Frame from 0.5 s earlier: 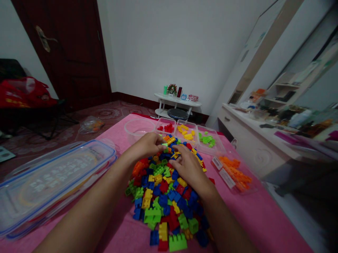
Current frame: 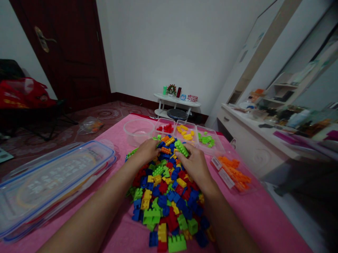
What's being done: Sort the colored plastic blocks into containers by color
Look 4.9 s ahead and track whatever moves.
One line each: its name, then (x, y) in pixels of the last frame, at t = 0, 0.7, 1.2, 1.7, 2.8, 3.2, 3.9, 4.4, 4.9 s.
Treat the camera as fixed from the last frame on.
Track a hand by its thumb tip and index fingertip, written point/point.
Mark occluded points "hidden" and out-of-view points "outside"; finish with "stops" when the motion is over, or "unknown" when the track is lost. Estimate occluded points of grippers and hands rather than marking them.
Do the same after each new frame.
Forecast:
bunch of green blocks: (182, 149) (179, 142) (185, 143) (186, 142) (184, 144) (185, 143) (193, 140) (210, 139) (202, 136)
left hand: (160, 148)/(163, 145) (180, 142)/(176, 136) (186, 145)/(183, 137) (188, 148)/(186, 139) (188, 153)/(186, 141) (189, 151)/(187, 139) (183, 148)/(183, 139) (175, 145)/(179, 144) (173, 143)/(177, 140)
right hand: (177, 152)/(177, 151) (179, 147)/(181, 142) (188, 141)/(190, 142) (187, 142)/(193, 137) (184, 145)/(188, 141) (185, 144)/(189, 138) (194, 140)/(200, 136) (214, 140)/(219, 142) (199, 137)/(202, 135)

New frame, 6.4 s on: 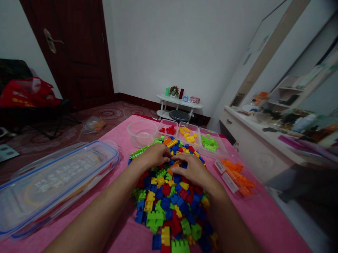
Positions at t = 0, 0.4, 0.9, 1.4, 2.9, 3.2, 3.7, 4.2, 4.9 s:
bunch of yellow blocks: hidden hidden (191, 162) (191, 144) (189, 135) stops
bunch of orange blocks: hidden (187, 167) (187, 167) (187, 167) (187, 167) (187, 167) (184, 167) (185, 151) (245, 155)
left hand: (168, 160)/(173, 159) (177, 158)/(177, 142) (178, 154)/(181, 144) (182, 149)/(180, 147) (180, 148)/(180, 150) (179, 158)/(182, 155) (167, 177)/(175, 173) (185, 155)/(188, 144) (185, 161)/(189, 148)
right hand: (173, 167)/(172, 160) (195, 162)/(196, 156) (194, 166)/(192, 163) (192, 150)/(192, 143) (192, 131)/(195, 128) (186, 160)/(187, 161) (190, 169)/(186, 165) (182, 153)/(182, 145) (235, 154)/(240, 150)

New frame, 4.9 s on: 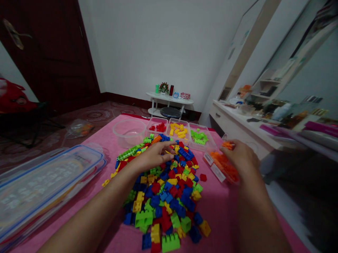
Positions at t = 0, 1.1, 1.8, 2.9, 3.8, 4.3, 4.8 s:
bunch of orange blocks: (228, 145) (227, 165) stops
bunch of blue blocks: hidden (187, 148) (182, 147) (177, 147) (176, 146) (179, 145) (202, 137)
right hand: (220, 146)/(226, 142) (187, 151)/(185, 144) (186, 144)/(185, 137) (176, 153)/(175, 147) (176, 151)/(175, 144) (179, 149)/(179, 141) (203, 135)/(204, 131)

